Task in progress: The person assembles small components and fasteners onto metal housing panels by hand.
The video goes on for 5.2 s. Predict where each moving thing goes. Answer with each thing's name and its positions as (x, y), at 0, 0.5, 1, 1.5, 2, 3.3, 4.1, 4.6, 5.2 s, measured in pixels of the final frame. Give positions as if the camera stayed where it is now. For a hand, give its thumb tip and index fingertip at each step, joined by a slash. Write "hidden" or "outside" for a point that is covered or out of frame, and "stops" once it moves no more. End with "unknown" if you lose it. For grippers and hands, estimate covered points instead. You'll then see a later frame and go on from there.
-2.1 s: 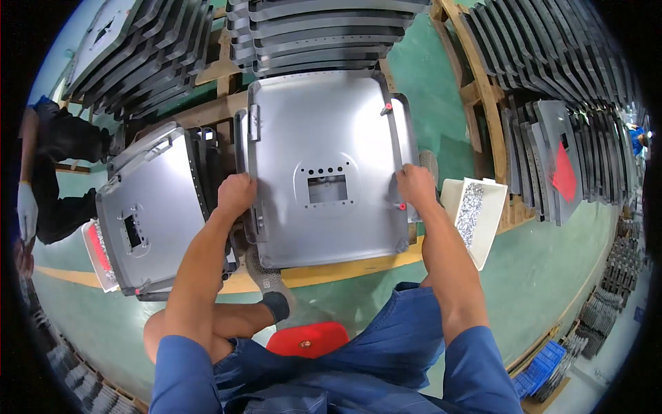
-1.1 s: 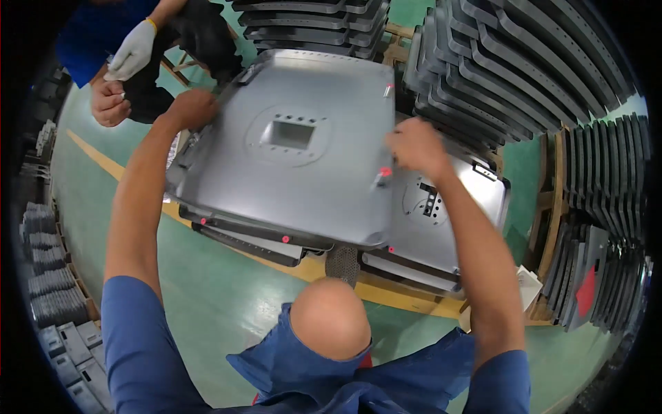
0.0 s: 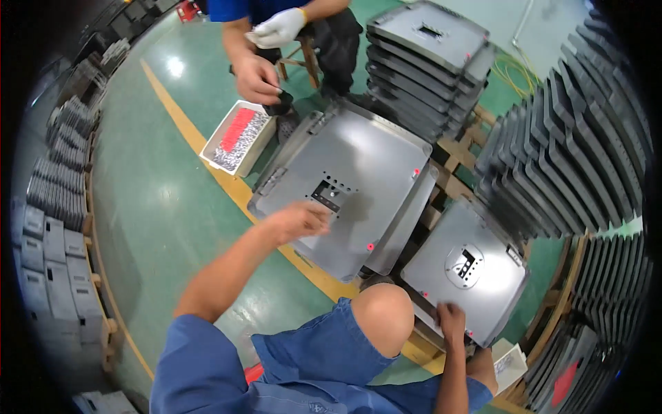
left hand: (319, 224)/(326, 216) (479, 296)/(495, 284) (480, 336)/(493, 324) (492, 328)/(493, 325) (488, 334)/(486, 330) (486, 334)/(484, 330) (486, 332)/(483, 331) (484, 332)/(481, 329) (477, 334)/(473, 333)
right hand: (438, 304)/(436, 313) (432, 342)/(427, 343) (482, 341)/(479, 332) (490, 338)/(485, 334) (493, 338)/(489, 330) (487, 372)/(484, 370) stops

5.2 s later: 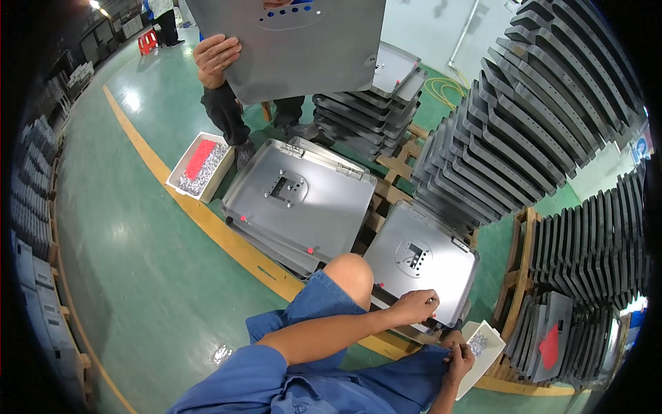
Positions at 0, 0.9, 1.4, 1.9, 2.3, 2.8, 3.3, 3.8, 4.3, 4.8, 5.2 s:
left hand: (438, 303)/(434, 305) (435, 302)/(436, 305) (441, 307)/(438, 308) (439, 308)/(436, 306) (439, 302)/(436, 304) (435, 284)/(428, 304) (436, 289)/(428, 311) (433, 296)/(424, 303) (416, 313)/(410, 309) (398, 313)/(403, 306) (413, 310)/(431, 307)
right hand: (458, 343)/(455, 344) (457, 342)/(454, 345) (459, 344)/(456, 345) (459, 343)/(456, 343) (438, 328)/(436, 326) (434, 296)/(435, 291) (449, 297)/(445, 297) (415, 307)/(409, 306) (422, 306)/(419, 306) (457, 257)/(455, 257) (467, 250)/(468, 252)

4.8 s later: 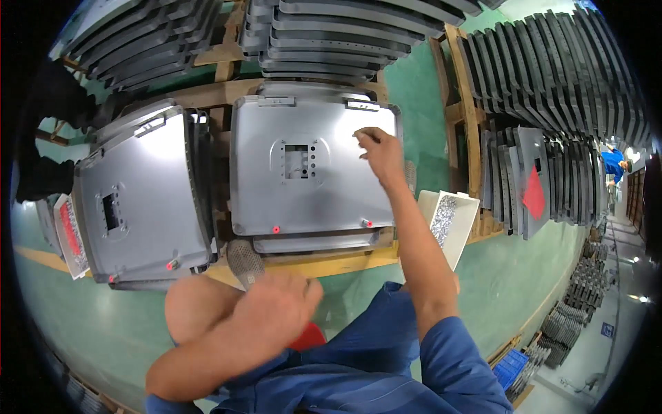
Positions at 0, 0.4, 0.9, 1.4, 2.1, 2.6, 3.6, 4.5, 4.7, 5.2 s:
left hand: (300, 309)/(302, 295) (304, 340)/(335, 311) (296, 309)/(318, 271) (288, 311)/(308, 272) (296, 309)/(319, 282) (293, 285)/(299, 265) (291, 275)/(296, 256) (303, 277)/(344, 270) (293, 270)/(335, 260) (336, 283)/(367, 284)
right hand: (362, 133)/(360, 132) (377, 105)/(380, 107) (374, 106)/(376, 108) (372, 107)/(376, 106) (458, 195)/(458, 198) (409, 242)/(410, 244) (440, 245)/(444, 253) (324, 330)/(336, 324) (334, 352)/(347, 345) (374, 363)/(386, 354)

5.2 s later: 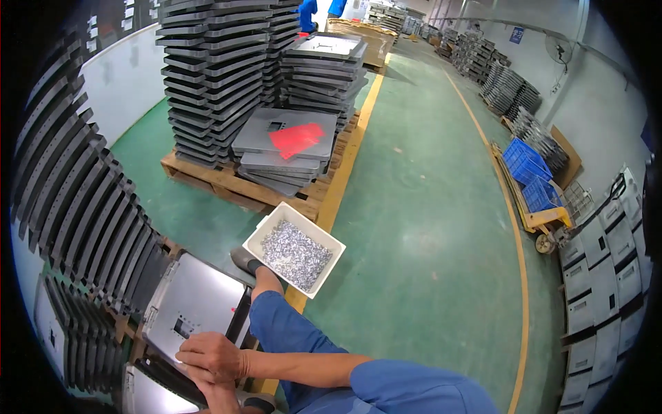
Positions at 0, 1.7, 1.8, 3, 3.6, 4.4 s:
left hand: (190, 355)/(201, 342) (149, 371)/(153, 377) (153, 370)/(158, 377) (144, 381)/(157, 382) (156, 392)/(162, 396) (142, 393)/(140, 374)
right hand: (187, 368)/(185, 360) (178, 264)/(179, 263) (178, 264)/(179, 262) (183, 314)/(186, 317) (183, 350)/(188, 351) (154, 311)/(158, 311)

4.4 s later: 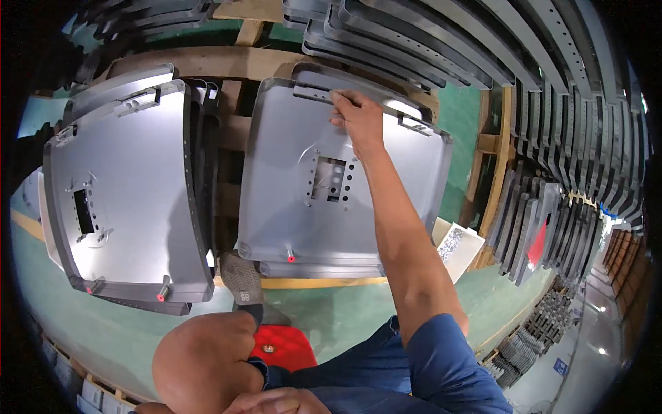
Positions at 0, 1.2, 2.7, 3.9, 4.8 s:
handful of small silver fasteners: hidden hidden (260, 407) (296, 402) (300, 409)
left hand: outside/(280, 372) outside (234, 379)/(286, 395) (281, 378)/(322, 358) (292, 381)/(337, 383)
right hand: (338, 96)/(336, 97) (330, 93)/(330, 95) (323, 105)/(330, 96) (322, 394)/(321, 393) (332, 91)/(334, 89)

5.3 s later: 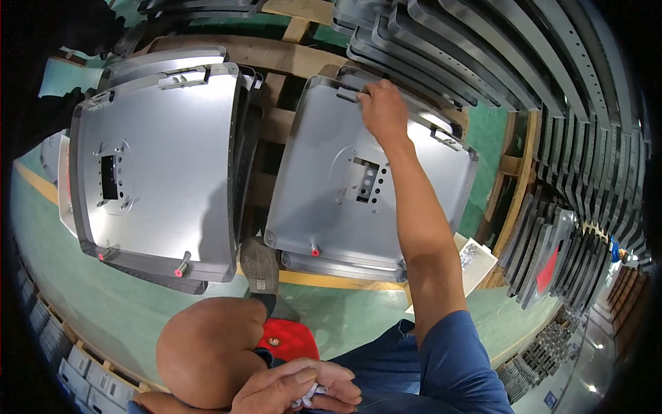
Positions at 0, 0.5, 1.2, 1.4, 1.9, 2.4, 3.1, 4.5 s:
gray metal housing panel with red caps: (372, 181) (372, 181) (372, 181) (370, 179) (377, 175) (378, 182) (380, 191) outside
handful of small silver fasteners: (307, 396) (308, 394) (311, 409) hidden hidden hidden hidden hidden
left hand: (306, 370)/(346, 375) (305, 371)/(343, 375) (310, 373)/(347, 379) (320, 395)/(351, 398) (318, 380)/(332, 378) (329, 295)/(328, 305) (334, 247)/(329, 266) (187, 342)/(192, 358)
right hand: (363, 96)/(366, 94) (364, 93)/(370, 93) (399, 108)/(409, 103) (463, 183)/(473, 187) (463, 202)/(459, 209) (458, 210)/(452, 217) (466, 210)/(458, 218) (531, 261)/(504, 246)

